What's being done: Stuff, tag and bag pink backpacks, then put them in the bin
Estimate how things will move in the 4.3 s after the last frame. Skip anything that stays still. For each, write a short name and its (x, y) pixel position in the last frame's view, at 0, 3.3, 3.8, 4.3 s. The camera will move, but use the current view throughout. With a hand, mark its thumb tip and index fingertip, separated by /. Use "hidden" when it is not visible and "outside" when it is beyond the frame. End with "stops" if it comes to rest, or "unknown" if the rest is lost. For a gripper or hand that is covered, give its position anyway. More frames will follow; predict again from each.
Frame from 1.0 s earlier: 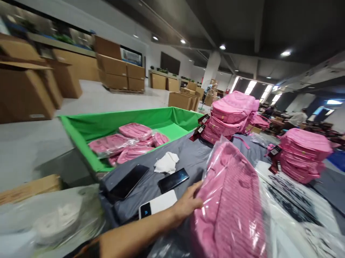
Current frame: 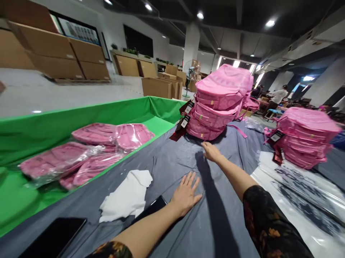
pink patterned backpack: (224, 86) hidden hidden outside
right hand: (205, 154)/(201, 147) outside outside unknown

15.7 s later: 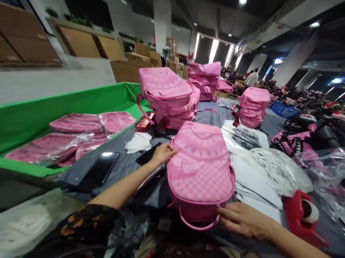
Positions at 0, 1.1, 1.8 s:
pink patterned backpack: (201, 171) (207, 174) (206, 173)
left hand: (179, 152)/(172, 154) (183, 182)/(184, 179) (183, 174)/(178, 178)
right hand: (224, 225)/(222, 231) (237, 183)/(236, 176) (211, 205)/(208, 205)

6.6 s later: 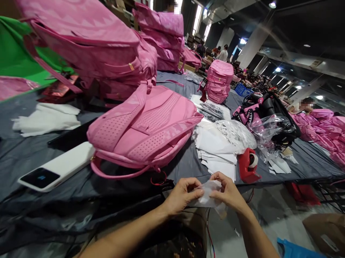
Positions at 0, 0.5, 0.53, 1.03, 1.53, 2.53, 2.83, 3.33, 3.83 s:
white tissue paper sheet: (209, 195) (199, 225) (199, 220) (207, 190) (194, 192) (167, 195) (168, 192) (160, 199) (163, 177)
left hand: (209, 190)/(203, 195) (158, 176)/(150, 173) (157, 175)/(150, 173) (163, 167)/(164, 171) (167, 181)/(170, 182) (152, 175)/(155, 171) (156, 167)/(157, 167) (149, 170)/(151, 171) (156, 169)/(154, 167)
right hand: (206, 190)/(208, 184) (198, 213)/(196, 218) (198, 207)/(196, 211) (200, 178)/(206, 179) unknown

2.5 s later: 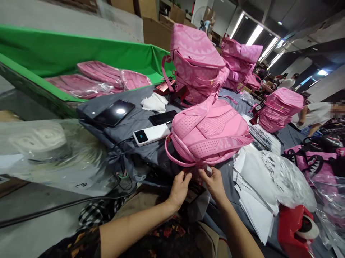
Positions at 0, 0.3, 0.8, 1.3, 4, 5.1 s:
white tissue paper sheet: (199, 201) (202, 199) (195, 200) (203, 181) hidden (203, 201)
left hand: (194, 174)/(195, 171) (198, 168)/(198, 169) (196, 169)/(195, 170) (200, 170)/(197, 168) unknown
right hand: (200, 168)/(200, 174) (211, 166)/(209, 168) (196, 172)/(194, 170) (199, 173)/(200, 168) (273, 214)/(269, 228) (202, 180)/(201, 178)

